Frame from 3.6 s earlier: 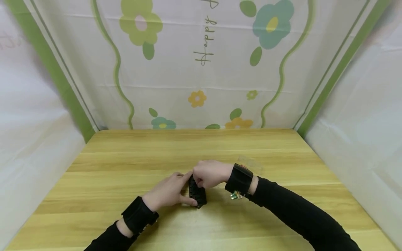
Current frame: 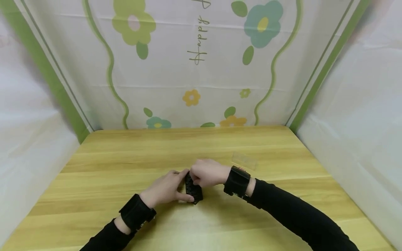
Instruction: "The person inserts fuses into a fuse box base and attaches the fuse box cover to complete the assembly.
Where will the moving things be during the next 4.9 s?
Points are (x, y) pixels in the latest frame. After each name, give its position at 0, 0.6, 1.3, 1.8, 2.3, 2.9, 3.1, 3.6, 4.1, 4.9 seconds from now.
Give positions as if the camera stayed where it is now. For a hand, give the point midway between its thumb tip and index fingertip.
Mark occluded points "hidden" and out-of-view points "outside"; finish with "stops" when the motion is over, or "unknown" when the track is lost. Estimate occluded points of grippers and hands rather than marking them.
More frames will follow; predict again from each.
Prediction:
right hand: (197, 182) (204, 178) (222, 173) (227, 180) (229, 189) (228, 195) (227, 196) (227, 195) stops

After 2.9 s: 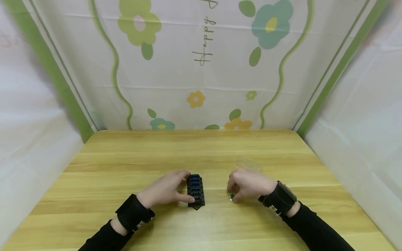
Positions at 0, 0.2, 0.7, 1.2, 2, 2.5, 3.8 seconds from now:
green blade fuse: (232, 197) (231, 197) (230, 198) (230, 195) (229, 195) (226, 188) (223, 177)
right hand: (232, 201) (231, 202) (231, 201) (231, 199) (230, 198) (227, 191) (223, 181)

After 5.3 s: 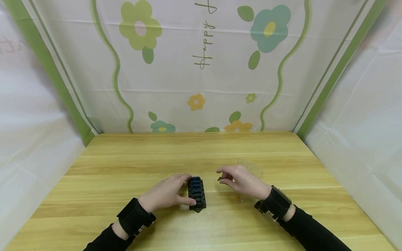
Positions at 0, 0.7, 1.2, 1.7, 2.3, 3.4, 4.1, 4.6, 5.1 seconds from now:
green blade fuse: (220, 179) (217, 181) (214, 180) (205, 183) (199, 188) (195, 194) (194, 195) (194, 194) hidden
right hand: (218, 182) (217, 184) (213, 183) (205, 187) (197, 189) (196, 198) stops

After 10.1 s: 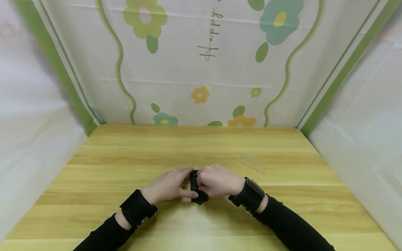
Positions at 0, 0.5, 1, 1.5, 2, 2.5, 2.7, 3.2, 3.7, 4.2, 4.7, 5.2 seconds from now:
right hand: (203, 191) (203, 191) (205, 187) (206, 181) (210, 180) (222, 183) (226, 183) (235, 182) (241, 190) (243, 194) stops

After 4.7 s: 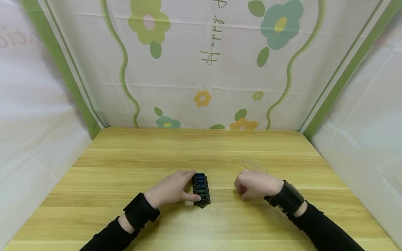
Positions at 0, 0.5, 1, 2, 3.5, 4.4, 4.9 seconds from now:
right hand: (244, 198) (244, 199) (244, 199) (245, 198) (232, 188) (226, 186) (221, 187)

